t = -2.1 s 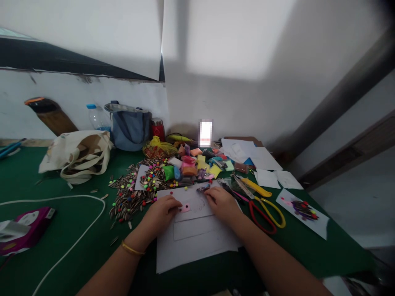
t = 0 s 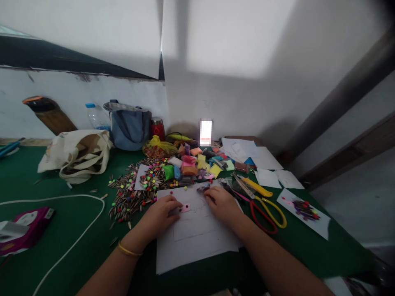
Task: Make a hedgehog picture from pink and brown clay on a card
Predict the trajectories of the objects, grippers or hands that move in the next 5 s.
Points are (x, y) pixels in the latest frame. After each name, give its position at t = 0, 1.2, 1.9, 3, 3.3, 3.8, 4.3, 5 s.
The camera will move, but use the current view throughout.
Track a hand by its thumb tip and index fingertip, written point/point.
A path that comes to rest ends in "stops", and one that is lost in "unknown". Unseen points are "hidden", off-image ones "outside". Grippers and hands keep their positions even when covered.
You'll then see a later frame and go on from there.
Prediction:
clear plastic clay packet: (202, 190) (199, 188) (197, 191) (192, 200) (195, 200) (193, 199) (191, 203) (193, 197)
left hand: (178, 216)/(184, 209) (183, 203)/(186, 194) (197, 196)/(199, 191) (188, 202)/(192, 199) (190, 206)/(196, 198) (190, 202)/(192, 200) (190, 208)/(190, 211) (189, 200)/(190, 199)
right hand: (208, 197)/(203, 195) (207, 193)/(202, 186) (203, 194)/(199, 194) (198, 202)/(194, 203) (200, 199)/(198, 203) (197, 204)/(195, 199) (196, 203)/(199, 206) (198, 200)/(196, 194)

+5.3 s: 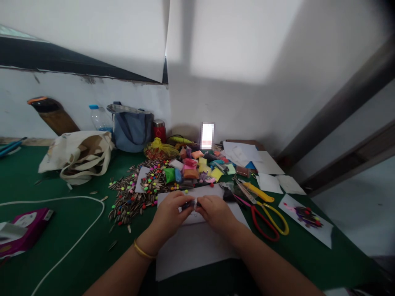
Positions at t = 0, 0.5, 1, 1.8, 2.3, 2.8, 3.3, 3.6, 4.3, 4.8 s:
clear plastic clay packet: (194, 203) (195, 203) (196, 202) (197, 202) (198, 204) (210, 184) (210, 186) (201, 193) (204, 191) (212, 191)
left hand: (192, 207)/(195, 202) (192, 206)/(196, 200) (191, 200)/(191, 202) (191, 201)/(190, 196) (195, 205)/(189, 204) (181, 191)/(184, 189) (184, 193)/(183, 190) (187, 192)/(184, 193) (188, 193)/(190, 195) (187, 194)/(184, 193)
right hand: (196, 207)/(196, 205) (196, 206)/(198, 209) (200, 204)/(197, 206) (200, 205)/(197, 206) (194, 213)/(194, 203) (212, 190)/(208, 181) (214, 188)/(208, 182) (208, 194)/(200, 188) (209, 194)/(204, 188) (216, 193)/(209, 183)

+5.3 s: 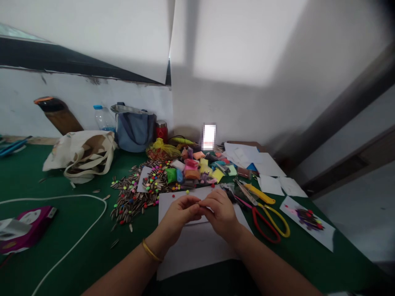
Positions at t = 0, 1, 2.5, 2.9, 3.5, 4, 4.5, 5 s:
dark gray-brown clay lump: (190, 202) (197, 204) (201, 203) (199, 203) (200, 205) (200, 206) (199, 203) (198, 204)

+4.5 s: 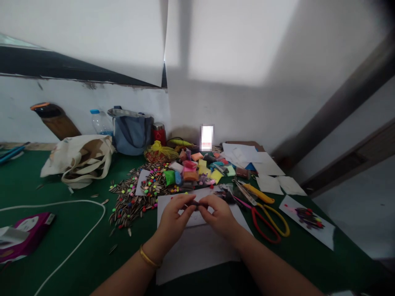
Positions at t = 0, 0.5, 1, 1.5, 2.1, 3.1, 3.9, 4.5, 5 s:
right hand: (200, 206)/(197, 207) (199, 205)/(196, 205) (197, 209)/(196, 213) (198, 208)/(196, 212) (197, 210)/(196, 213) (197, 207)/(195, 215) (199, 205)/(198, 208) (198, 210)/(197, 211) (197, 211)/(194, 212)

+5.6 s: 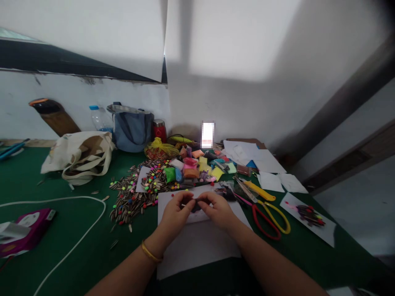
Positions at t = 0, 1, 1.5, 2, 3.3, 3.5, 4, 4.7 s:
left hand: (194, 201)/(195, 196) (193, 202)/(196, 200) (194, 205)/(197, 202) (194, 204)/(194, 202) (194, 202)/(194, 206) (194, 202)/(194, 207) (196, 205)/(195, 207) (195, 205)/(196, 201)
right hand: (198, 204)/(196, 204) (198, 205)/(194, 208) (199, 204)/(197, 210) (200, 204)/(198, 210) (200, 204)/(198, 208) (199, 205)/(197, 206) (199, 204)/(196, 207) (197, 208)/(196, 213)

